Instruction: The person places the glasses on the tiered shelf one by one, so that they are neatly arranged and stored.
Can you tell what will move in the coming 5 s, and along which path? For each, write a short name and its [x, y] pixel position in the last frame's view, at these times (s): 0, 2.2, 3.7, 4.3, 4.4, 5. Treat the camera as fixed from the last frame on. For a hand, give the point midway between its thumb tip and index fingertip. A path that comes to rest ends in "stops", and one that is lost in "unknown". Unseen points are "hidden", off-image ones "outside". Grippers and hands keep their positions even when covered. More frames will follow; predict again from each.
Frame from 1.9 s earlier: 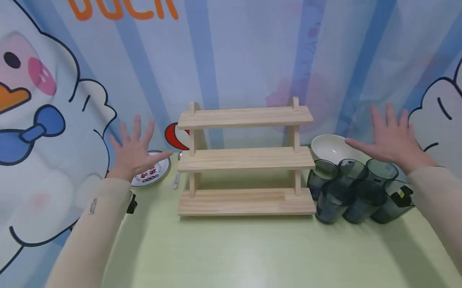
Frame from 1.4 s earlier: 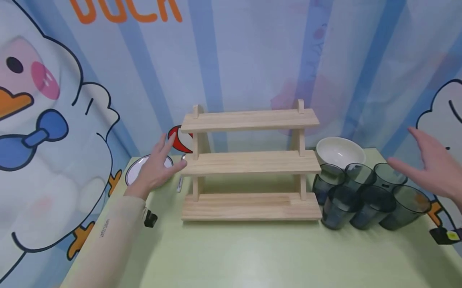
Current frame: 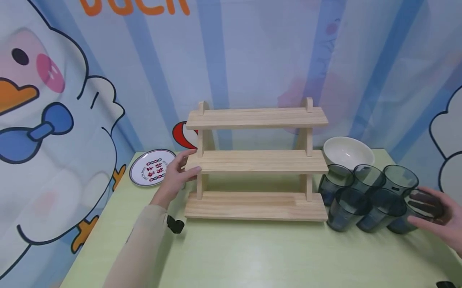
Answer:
blue translucent glass: [414, 212] [417, 162] [279, 118] [267, 103] [265, 102] [254, 102]
right hand: [397, 193] [408, 143] [276, 107] [263, 92] [262, 91] [251, 90]

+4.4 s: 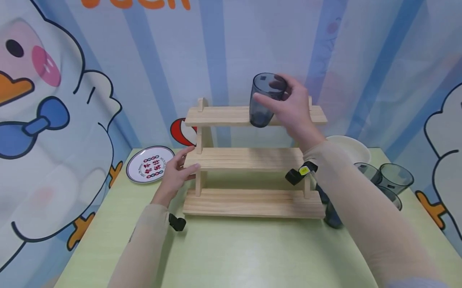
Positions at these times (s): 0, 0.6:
blue translucent glass: [266, 99] [255, 99]
right hand: [262, 89] [252, 87]

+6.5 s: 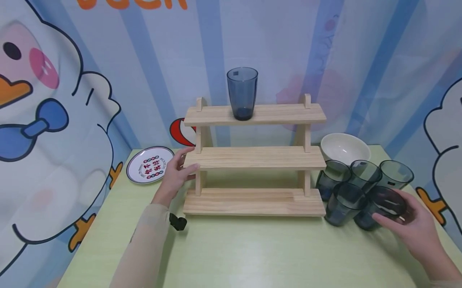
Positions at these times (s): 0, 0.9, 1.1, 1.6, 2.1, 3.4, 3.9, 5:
blue translucent glass: [380, 209] [411, 204] [414, 197] [400, 176] [367, 150] [302, 100] [290, 97] [284, 92]
right hand: [367, 195] [400, 188] [403, 182] [390, 162] [360, 139] [296, 93] [284, 87] [279, 82]

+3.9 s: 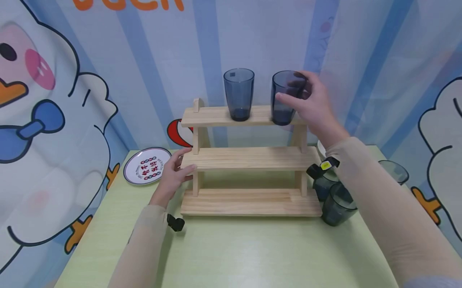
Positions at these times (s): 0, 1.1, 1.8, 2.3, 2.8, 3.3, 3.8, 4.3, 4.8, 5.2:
right hand: [281, 88] [276, 83] [280, 83] [295, 91] [314, 98] [331, 121] [341, 150] [344, 177] [337, 186] [333, 191]

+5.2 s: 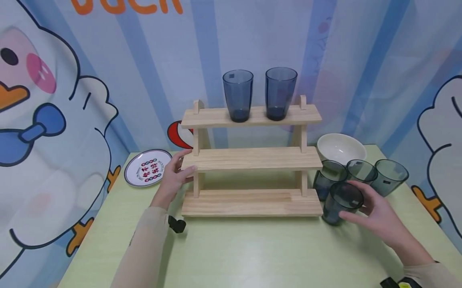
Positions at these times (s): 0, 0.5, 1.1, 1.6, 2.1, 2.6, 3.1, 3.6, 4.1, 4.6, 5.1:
blue translucent glass: [342, 204] [342, 204] [344, 206] [351, 206] [352, 197] [333, 185] [306, 165] [277, 151] [261, 145] [250, 143] [246, 142]
right hand: [334, 191] [332, 192] [333, 193] [339, 194] [341, 185] [324, 173] [299, 154] [271, 140] [256, 134] [245, 132] [241, 130]

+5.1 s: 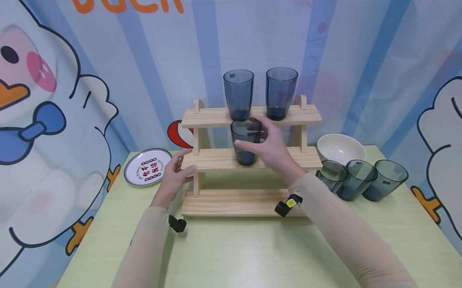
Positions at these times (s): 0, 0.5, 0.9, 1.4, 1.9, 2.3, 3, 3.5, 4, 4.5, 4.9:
right hand: [241, 130] [240, 131] [238, 131] [242, 134] [260, 140] [281, 142] [326, 150] [368, 151] [388, 157] [380, 165] [373, 168]

